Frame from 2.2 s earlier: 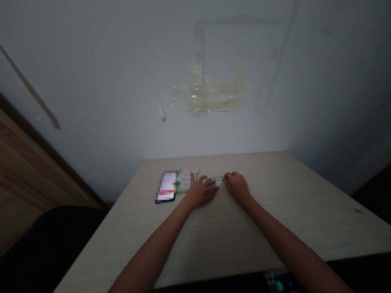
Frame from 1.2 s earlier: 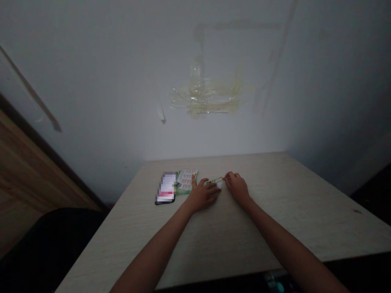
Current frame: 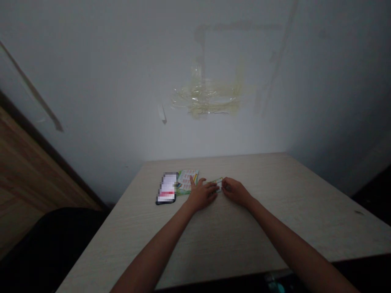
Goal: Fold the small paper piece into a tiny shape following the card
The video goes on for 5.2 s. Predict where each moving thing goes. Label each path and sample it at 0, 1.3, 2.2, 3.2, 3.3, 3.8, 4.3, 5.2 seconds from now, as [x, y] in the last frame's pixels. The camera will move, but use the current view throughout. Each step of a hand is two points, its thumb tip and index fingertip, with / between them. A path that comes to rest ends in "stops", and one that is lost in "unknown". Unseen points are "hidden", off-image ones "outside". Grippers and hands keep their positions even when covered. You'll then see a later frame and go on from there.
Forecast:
right hand: [225, 189]/[224, 188] [225, 190]/[224, 188] [226, 180]/[226, 178] [226, 183]/[224, 182] [226, 184]/[224, 184] [226, 188]/[224, 188] stops

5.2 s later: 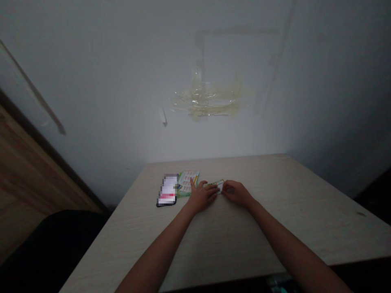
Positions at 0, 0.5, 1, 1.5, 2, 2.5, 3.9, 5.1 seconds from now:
right hand: [225, 192]/[225, 192] [226, 188]/[225, 187] [226, 182]/[226, 181] [226, 182]/[223, 181] [225, 189]/[221, 187] [223, 192]/[219, 191] [220, 195]/[219, 192] [219, 193]/[220, 193]

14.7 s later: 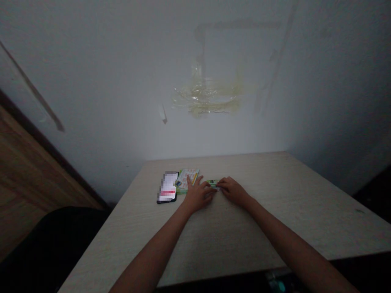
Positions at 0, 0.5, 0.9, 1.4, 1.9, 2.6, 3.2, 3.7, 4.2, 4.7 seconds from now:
left hand: [212, 196]/[217, 191] [209, 191]/[212, 187] [205, 188]/[208, 185] [207, 188]/[208, 186] [207, 185]/[208, 186] [213, 188]/[210, 186] [218, 190]/[210, 183] [215, 191]/[213, 185] [217, 195]/[220, 191] [211, 188]/[212, 186]

